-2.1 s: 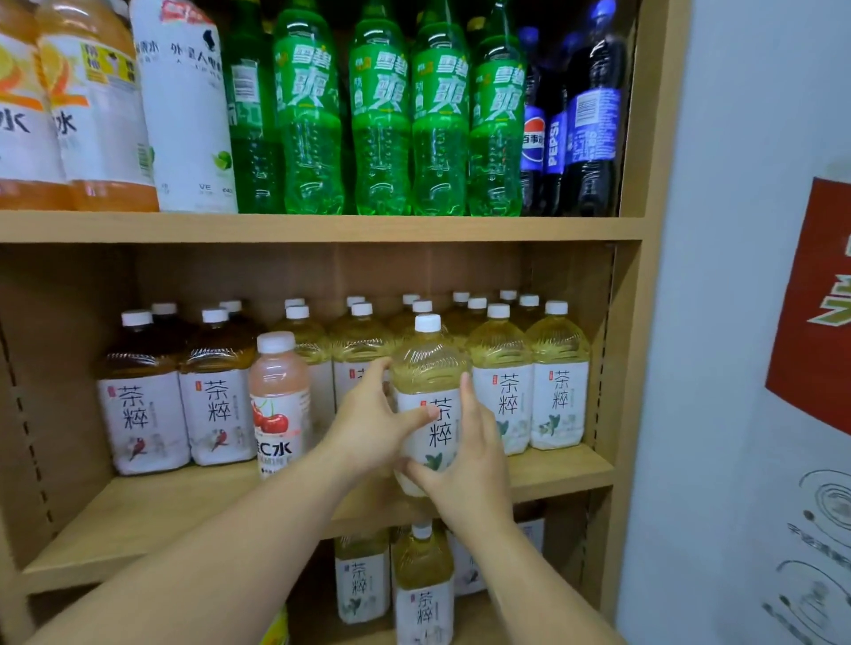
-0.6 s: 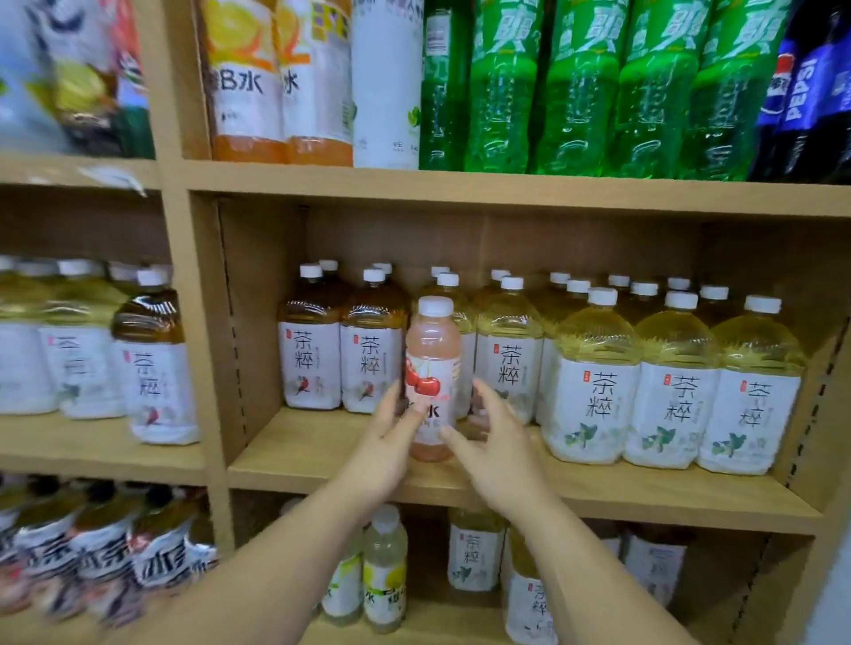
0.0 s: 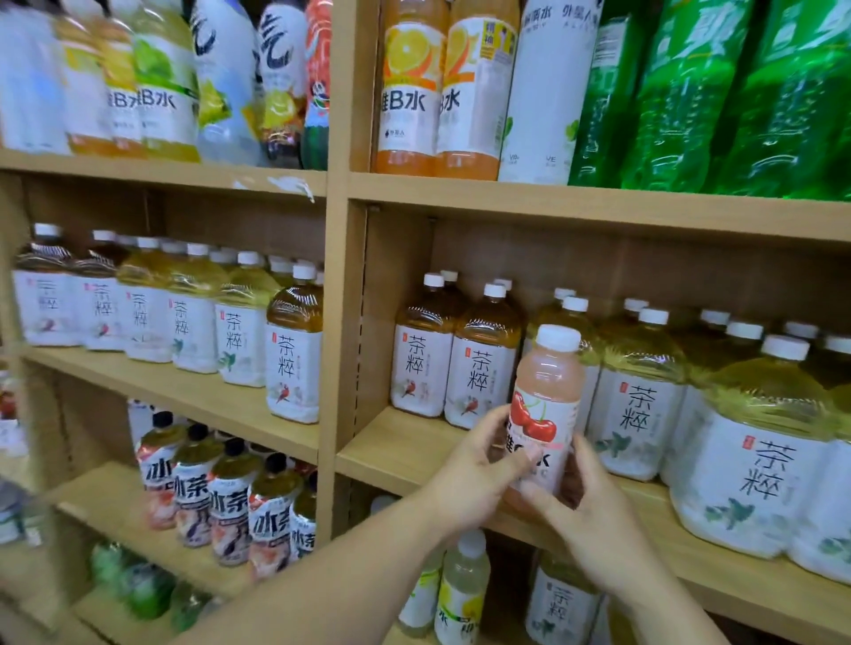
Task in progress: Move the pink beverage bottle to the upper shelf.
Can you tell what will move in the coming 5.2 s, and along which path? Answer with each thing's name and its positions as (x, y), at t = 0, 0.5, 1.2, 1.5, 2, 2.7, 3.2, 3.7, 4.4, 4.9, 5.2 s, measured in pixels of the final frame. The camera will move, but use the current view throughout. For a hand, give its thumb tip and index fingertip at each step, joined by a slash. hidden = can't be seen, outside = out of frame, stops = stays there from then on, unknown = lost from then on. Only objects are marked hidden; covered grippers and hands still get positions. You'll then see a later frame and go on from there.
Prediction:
pink cherry vitamin water bottle: (544, 418) (501, 408) (411, 381) (412, 382) (483, 385) (555, 422) (555, 419) (512, 411) (226, 324) (281, 347) (305, 349)
brown tea bottle with parrot label: (296, 346) (296, 346) (301, 343) (289, 347) (277, 337) (456, 387) (474, 378) stops
left hand: (534, 449)/(526, 411) (360, 404)/(356, 392) (302, 365)/(303, 337) (289, 370)/(287, 341) (272, 388)/(268, 339) (459, 415)/(450, 379) (474, 404)/(469, 376) (437, 421)/(442, 370) (243, 351)/(261, 318) (298, 366)/(305, 340) (321, 371)/(329, 341)
right hand: (516, 486)/(544, 417) (463, 473)/(499, 431) (384, 434)/(414, 407) (386, 434)/(417, 408) (450, 432)/(487, 413) (520, 480)/(560, 441) (521, 477)/(558, 436) (482, 469)/(502, 431) (231, 381)/(270, 354) (334, 350)/(334, 334) (340, 355)/(340, 343)

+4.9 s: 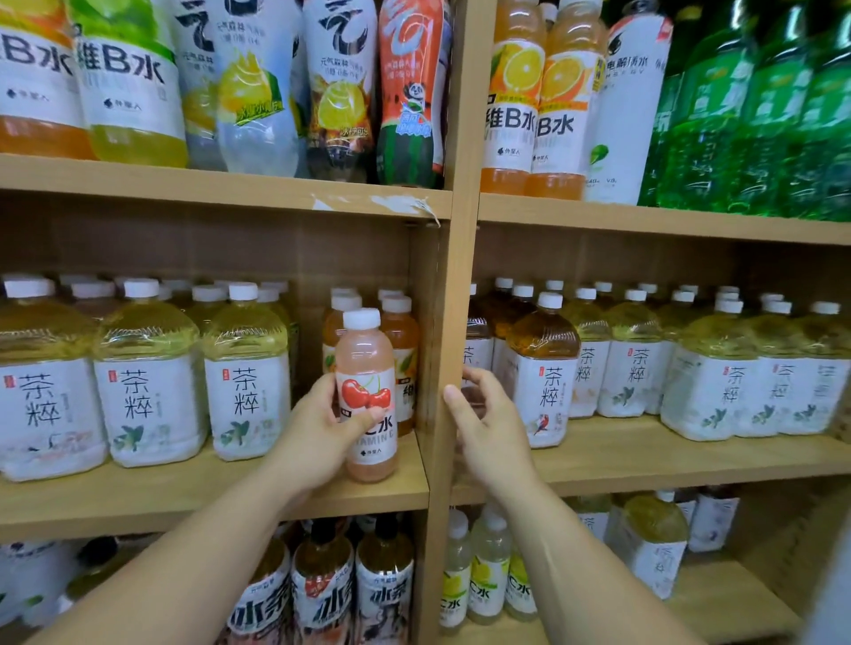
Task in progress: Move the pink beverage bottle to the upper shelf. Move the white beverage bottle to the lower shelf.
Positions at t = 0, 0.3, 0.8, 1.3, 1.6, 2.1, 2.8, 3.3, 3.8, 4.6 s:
pink cherry vitamin water bottle: (366, 395) (389, 390) (398, 384) (399, 405) stops
white electrolyte water bottle with black cap: (628, 98) (628, 98) (628, 98) (628, 98) (628, 98) (628, 98) (637, 104) (686, 62) (348, 277) outside
left hand: (383, 410)/(368, 379) (404, 408)/(393, 374) (417, 401)/(397, 372) (357, 448)/(340, 409) (473, 341)/(465, 300) (630, 171)/(610, 121) (623, 164)/(609, 125) (747, 28)/outside (373, 251)/(341, 191) outside
right hand: (446, 383)/(449, 366) (446, 387)/(447, 373) (446, 387)/(447, 372) (435, 422)/(441, 408) (529, 303)/(519, 306) (638, 132)/(645, 128) (622, 138)/(633, 113) (662, 149)/(687, 71) (345, 365)/(364, 263) outside

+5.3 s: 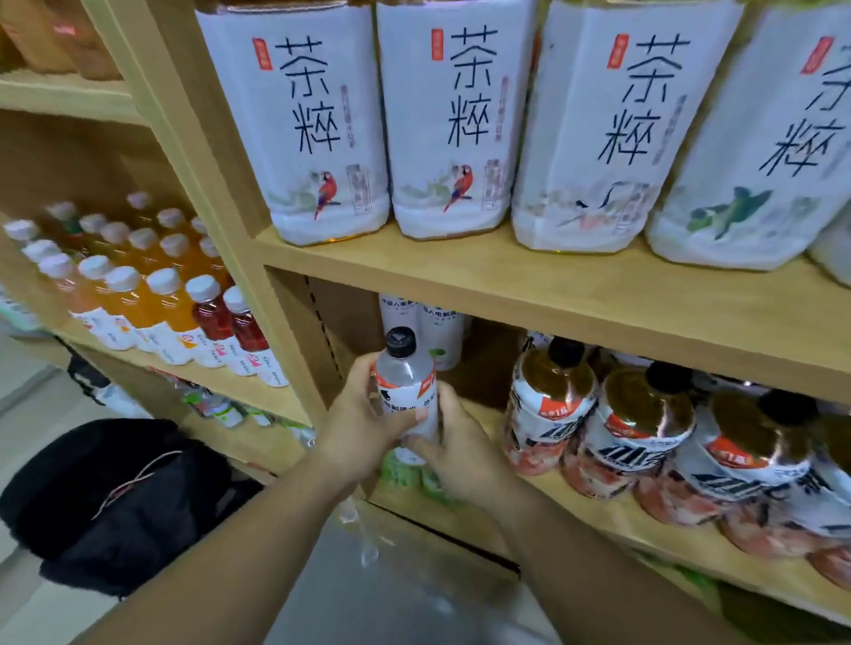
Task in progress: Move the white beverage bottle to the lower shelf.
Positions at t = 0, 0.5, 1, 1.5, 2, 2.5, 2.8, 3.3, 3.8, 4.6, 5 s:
white electrolyte water bottle with black cap: (406, 396) (388, 362) (383, 328) (379, 326) hidden hidden hidden hidden hidden hidden (378, 317)
left hand: (423, 415)/(403, 364) (377, 408)/(369, 346) (379, 398)/(375, 341) (379, 395)/(367, 340) (112, 223)/(101, 67) unknown
right hand: (403, 435)/(415, 384) (382, 408)/(411, 374) (382, 373)/(404, 340) (387, 377)/(413, 355) (236, 159)/(240, 157) unknown

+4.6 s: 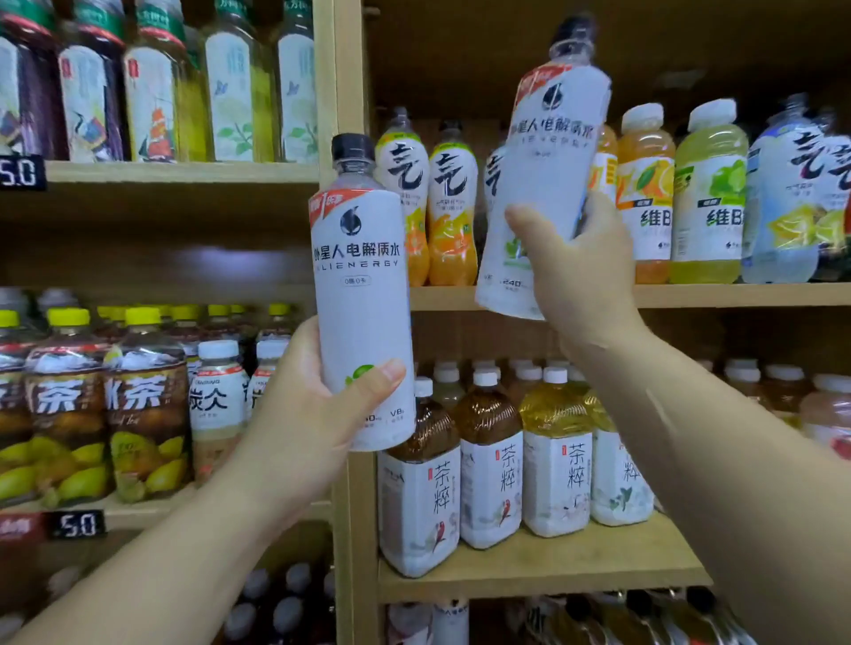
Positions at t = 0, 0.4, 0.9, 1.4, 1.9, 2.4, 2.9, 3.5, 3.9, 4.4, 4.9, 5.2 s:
white electrolyte water bottle with black cap: (362, 295) (373, 524) outside outside outside outside outside stops
white electrolyte water bottle with black cap: (545, 173) (596, 442) (615, 627) outside outside outside outside outside outside outside outside outside
left hand: (403, 370)/(373, 310) (423, 610)/(383, 527) outside outside outside outside outside outside outside outside outside (423, 603)/(413, 560)
right hand: (512, 204)/(537, 197) (587, 510)/(576, 446) outside/(600, 607) outside outside outside outside outside outside outside outside outside

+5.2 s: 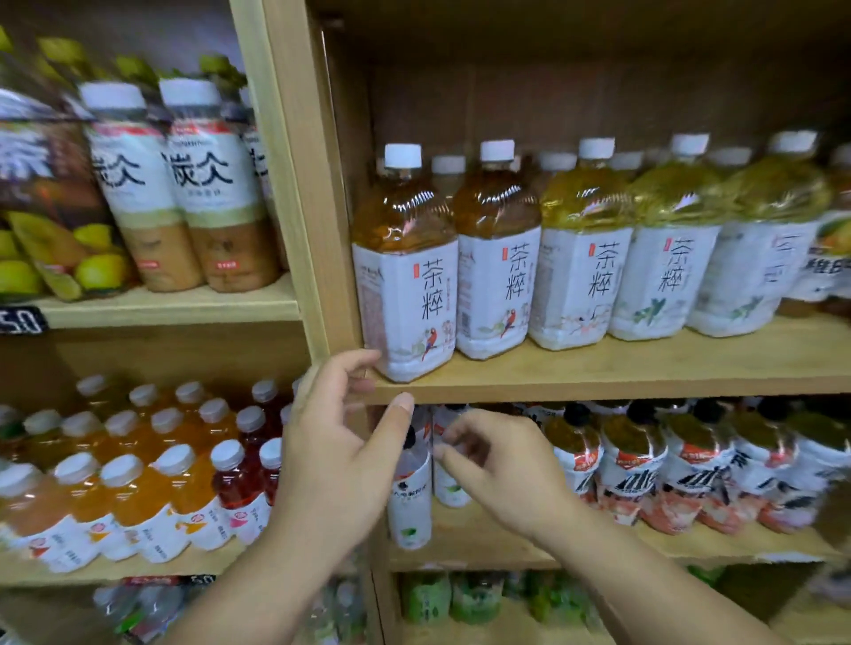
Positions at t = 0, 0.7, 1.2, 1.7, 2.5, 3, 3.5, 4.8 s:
brown tea bottle with parrot label: (406, 266) (409, 270) (451, 292) (538, 350) (373, 356) (405, 313) (702, 315) outside
brown tea bottle with parrot label: (496, 253) (496, 253) (496, 253) (496, 253) (483, 257) (546, 270) outside outside
left hand: (404, 397)/(390, 355) (405, 341)/(369, 269) (464, 352)/(385, 248) (595, 410)/(545, 323) (405, 399)/(348, 349) (421, 363)/(369, 306) (759, 363)/(658, 280) outside
right hand: (435, 447)/(448, 451) (388, 169)/(393, 142) (482, 220)/(486, 175) (610, 223)/(611, 178) (444, 265)/(460, 172) (510, 267)/(534, 175) outside outside

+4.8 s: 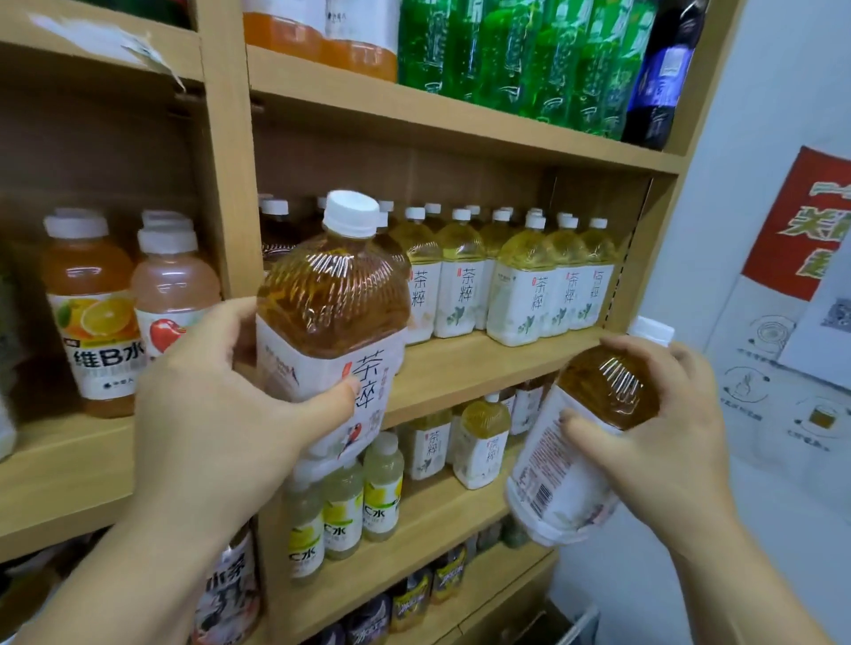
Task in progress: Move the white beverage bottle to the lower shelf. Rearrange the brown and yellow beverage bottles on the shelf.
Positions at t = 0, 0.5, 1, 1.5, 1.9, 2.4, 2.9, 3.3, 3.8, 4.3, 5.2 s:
brown tea bottle with parrot label: (330, 339) (364, 328) (358, 322) (348, 317) (325, 315) (308, 306) (311, 306) (311, 306) hidden hidden hidden
brown tea bottle with parrot label: (589, 434) (518, 337) (491, 314) (483, 311) (483, 311) (494, 310) (501, 309) (560, 328) (609, 450) (553, 427) (542, 410)
left hand: (359, 391)/(307, 318) (378, 361)/(325, 317) (356, 350)/(284, 293) (324, 353)/(294, 297) (333, 384)/(321, 318) (301, 396)/(313, 326) (480, 370)/(435, 305) (568, 369)/(537, 314) (595, 461)/(562, 412) (511, 447)/(496, 432) (494, 440)/(475, 406)
right hand: (566, 416)/(595, 341) (500, 332)/(520, 264) (465, 313)/(479, 252) (464, 309)/(475, 250) (464, 311)/(473, 251) (485, 361)/(481, 248) (484, 310)/(488, 246) (564, 334)/(564, 264) (597, 437)/(607, 394) (542, 425)/(549, 395) (535, 433)/(567, 410)

